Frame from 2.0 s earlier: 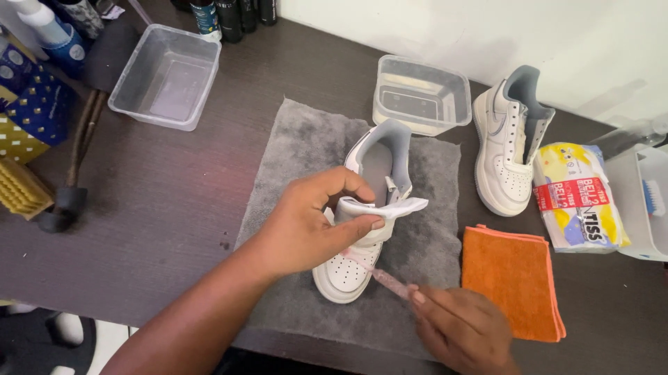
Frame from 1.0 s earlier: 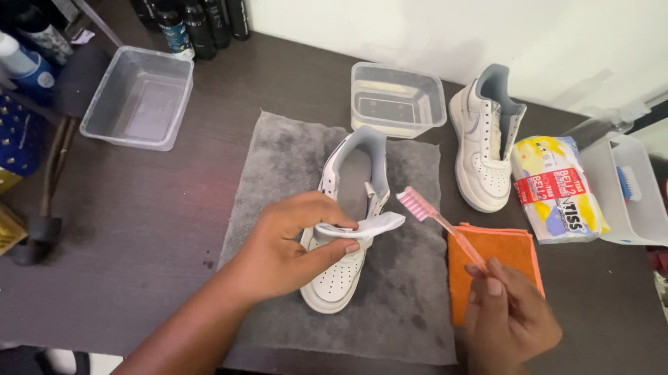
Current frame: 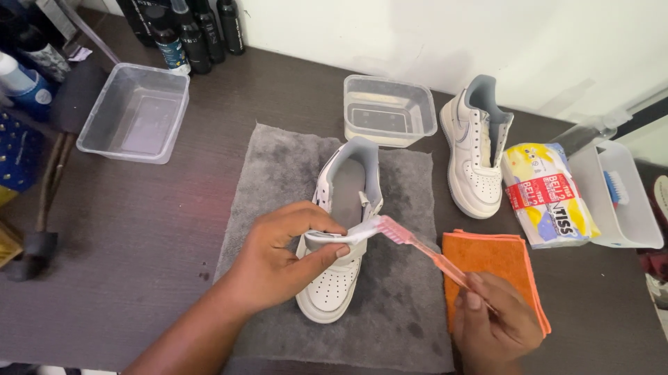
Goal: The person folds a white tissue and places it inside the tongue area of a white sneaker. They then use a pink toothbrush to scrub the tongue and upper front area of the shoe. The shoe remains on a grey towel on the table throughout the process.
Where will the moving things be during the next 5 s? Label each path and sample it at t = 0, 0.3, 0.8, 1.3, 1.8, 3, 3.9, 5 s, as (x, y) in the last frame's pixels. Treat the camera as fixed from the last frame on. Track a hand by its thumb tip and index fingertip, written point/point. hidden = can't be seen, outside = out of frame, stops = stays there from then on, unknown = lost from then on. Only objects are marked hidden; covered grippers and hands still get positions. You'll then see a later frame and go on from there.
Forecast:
pink toothbrush: (433, 257) (449, 251) (443, 132) (429, 130) (441, 122) (401, 246) (382, 270) (398, 275)
left hand: (346, 248)/(345, 236) (346, 252)/(346, 235) (332, 267)/(332, 219) (328, 270)/(328, 221) (329, 262)/(330, 219) (327, 253)/(329, 241) (329, 241)/(333, 230) (309, 250)/(320, 240)
right hand: (469, 290)/(468, 277) (491, 293)/(493, 278) (471, 155)/(467, 146) (436, 137)/(435, 130) (470, 141)/(461, 135) (454, 283)/(456, 271) (439, 307)/(430, 302) (446, 305)/(446, 296)

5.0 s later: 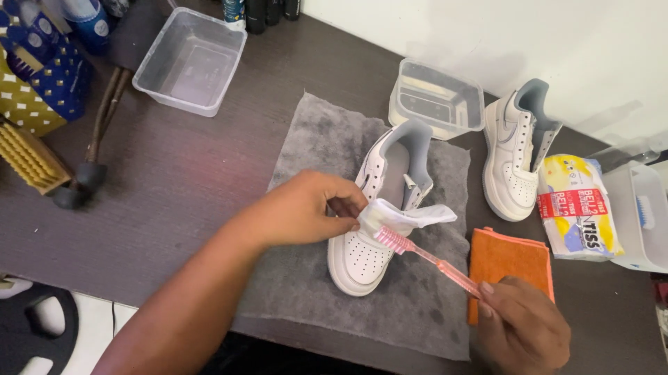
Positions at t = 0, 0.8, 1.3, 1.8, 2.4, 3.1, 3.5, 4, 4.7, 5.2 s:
pink toothbrush: (438, 264) (469, 264) (521, 269) (482, 269) (430, 265) (557, 241) (448, 281) (443, 283) (479, 244) (472, 245)
folded white tissue: (420, 217) (423, 217) (421, 225) (422, 209) (421, 217) (419, 220) (416, 219) (414, 219) (433, 220) (427, 196)
left hand: (355, 226)/(368, 219) (360, 226)/(370, 219) (369, 246)/(375, 223) (377, 221)/(348, 230) (377, 229)/(369, 234) (372, 233)/(377, 220) (373, 229)/(375, 227) (370, 233)/(377, 218) (435, 240)/(413, 217) (423, 205)/(401, 205)
right hand: (485, 299)/(487, 290) (513, 301)/(510, 289) (553, 308)/(547, 294) (521, 301)/(521, 286) (461, 292)/(462, 283) (559, 300)/(550, 297) (465, 336)/(462, 314) (450, 341)/(452, 314) (477, 284)/(471, 260) (408, 285)/(441, 250)

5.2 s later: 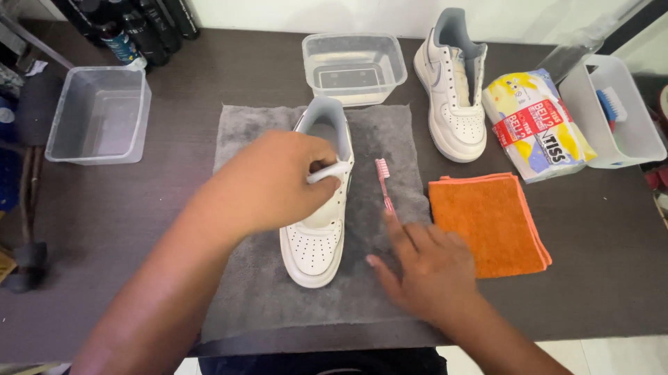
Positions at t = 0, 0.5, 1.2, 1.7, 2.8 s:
folded white tissue: (329, 172) (330, 186) (325, 227) (328, 227) (331, 225)
left hand: (332, 181)/(306, 189) (332, 195)/(323, 196) (327, 237)/(332, 227) (326, 263)/(332, 217) (300, 233)/(309, 211)
right hand: (365, 260)/(386, 216) (308, 284)/(330, 218) (344, 244)/(354, 199) (322, 242)/(315, 218) (333, 230)/(319, 196)

